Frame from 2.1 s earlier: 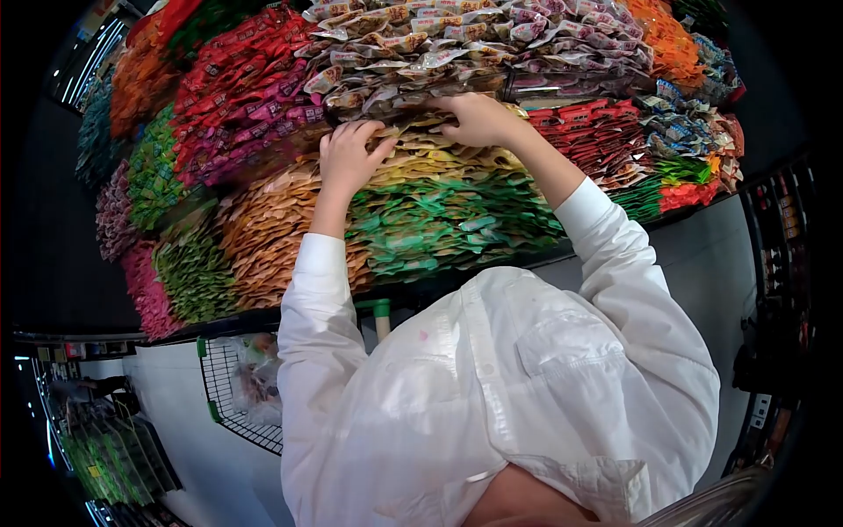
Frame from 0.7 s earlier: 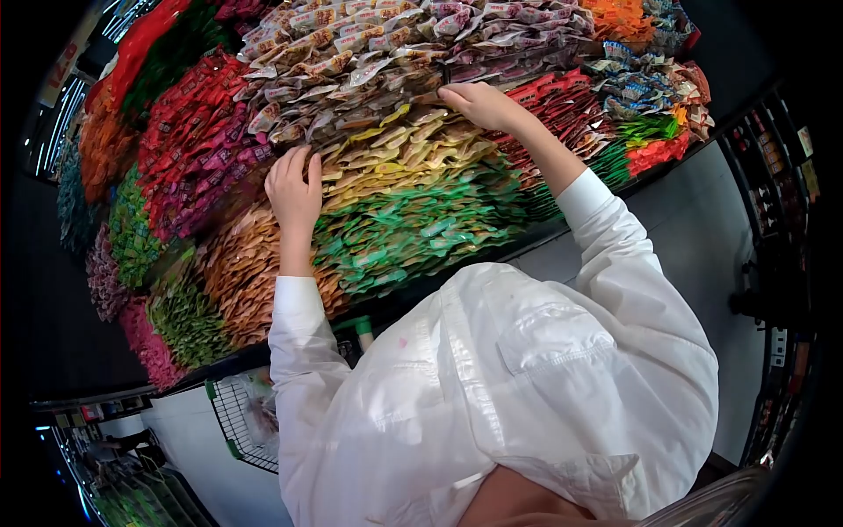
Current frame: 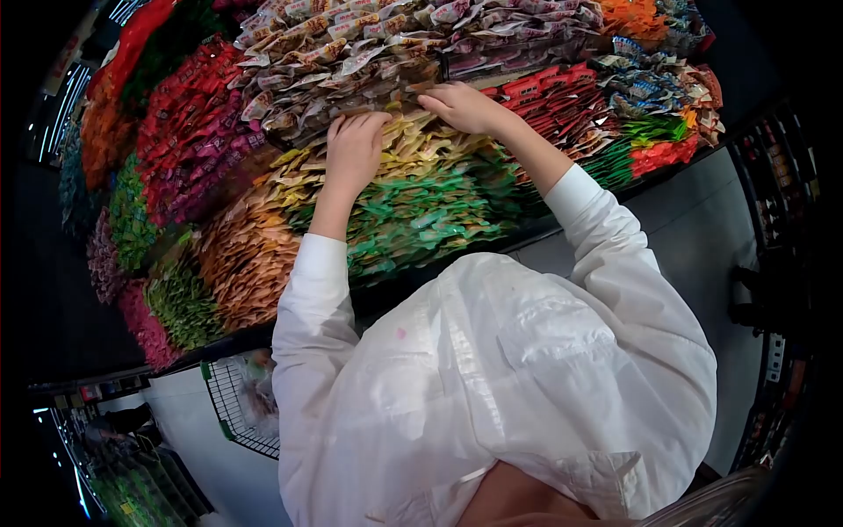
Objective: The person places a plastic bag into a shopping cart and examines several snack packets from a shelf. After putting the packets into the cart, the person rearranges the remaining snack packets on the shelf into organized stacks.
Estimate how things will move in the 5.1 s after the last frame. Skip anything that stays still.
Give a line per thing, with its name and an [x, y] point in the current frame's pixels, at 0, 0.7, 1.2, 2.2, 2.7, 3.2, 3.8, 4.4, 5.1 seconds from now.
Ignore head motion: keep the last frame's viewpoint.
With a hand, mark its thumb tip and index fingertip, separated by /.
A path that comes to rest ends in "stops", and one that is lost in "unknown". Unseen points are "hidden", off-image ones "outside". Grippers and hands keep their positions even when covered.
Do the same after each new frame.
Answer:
yellow snack packet: hidden hidden hidden [290, 200] [440, 116] [414, 98] hidden hidden hidden
left hand: [381, 129]/[385, 119] [278, 164]/[264, 146] [273, 186]/[252, 164] [280, 194]/[276, 172] [338, 171]/[327, 142] [298, 161]/[291, 152] [301, 157]/[295, 145] [413, 236]/[405, 198] [417, 237]/[407, 200]
right hand: [418, 99]/[418, 96] [462, 98]/[447, 88] [480, 134]/[458, 126] [466, 154]/[454, 131] [443, 125]/[425, 102] [408, 103]/[401, 91] [410, 98]/[408, 71] [518, 165]/[511, 147] [485, 160]/[496, 143]

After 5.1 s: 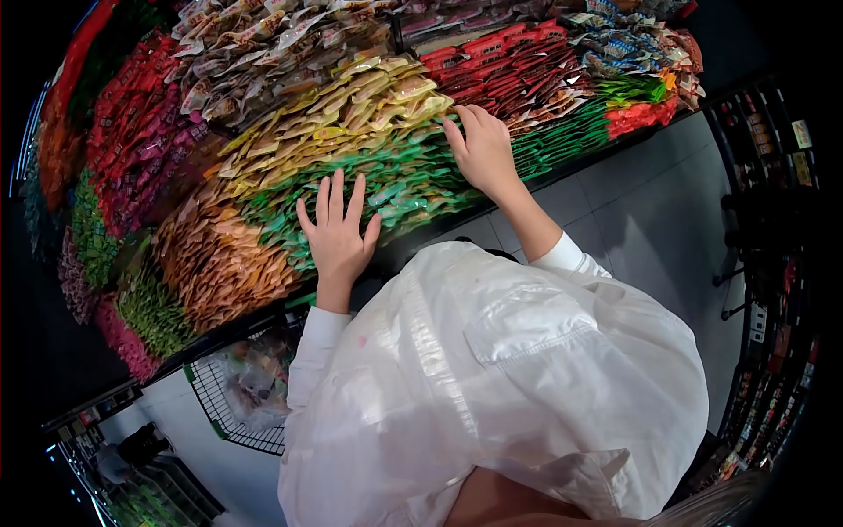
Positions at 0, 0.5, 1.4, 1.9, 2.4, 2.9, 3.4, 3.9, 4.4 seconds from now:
left hand: [376, 215]/[362, 177] [385, 207]/[373, 169] [438, 134]/[437, 110] [434, 134]/[435, 109] [435, 136]/[437, 106] [446, 141]/[440, 101] [451, 159]/[445, 103] [445, 153]/[441, 100] [432, 160]/[425, 112]
right hand: [445, 126]/[457, 106] [457, 90]/[454, 82] [468, 74]/[434, 93] [442, 108]/[442, 119] [437, 125]/[457, 127] [455, 113]/[457, 100] [469, 109]/[467, 95] [436, 129]/[451, 96] [455, 88]/[458, 105]

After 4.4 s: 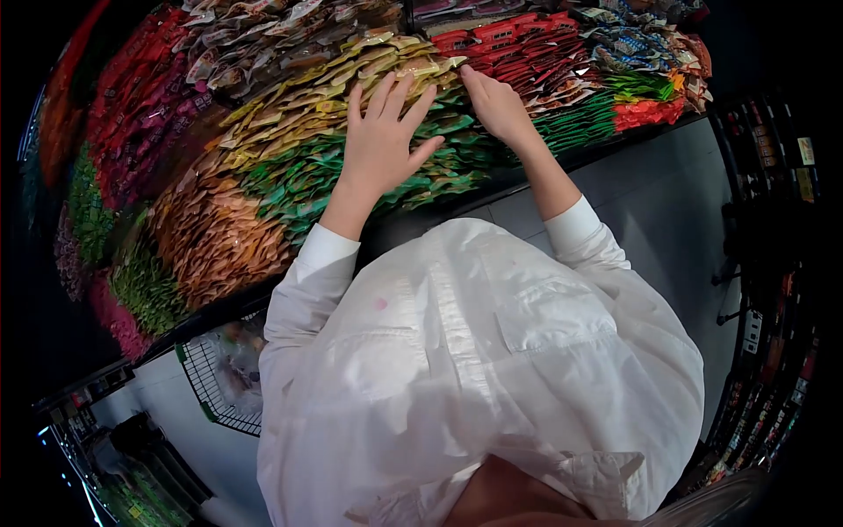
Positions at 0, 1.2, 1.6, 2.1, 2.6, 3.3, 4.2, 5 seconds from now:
left hand: [438, 137]/[434, 89] [332, 183]/[306, 154] [333, 184]/[306, 153] [335, 183]/[305, 153] [328, 163]/[282, 135] [308, 156]/[268, 136] [245, 142]/[221, 121] [265, 113]/[247, 101]
right hand: [465, 68]/[467, 86] [386, 40]/[399, 44] [371, 40]/[376, 29] [340, 49]/[357, 43] [255, 112]/[255, 96] [309, 88]/[303, 97] [280, 188]/[261, 153] [293, 136]/[278, 109]

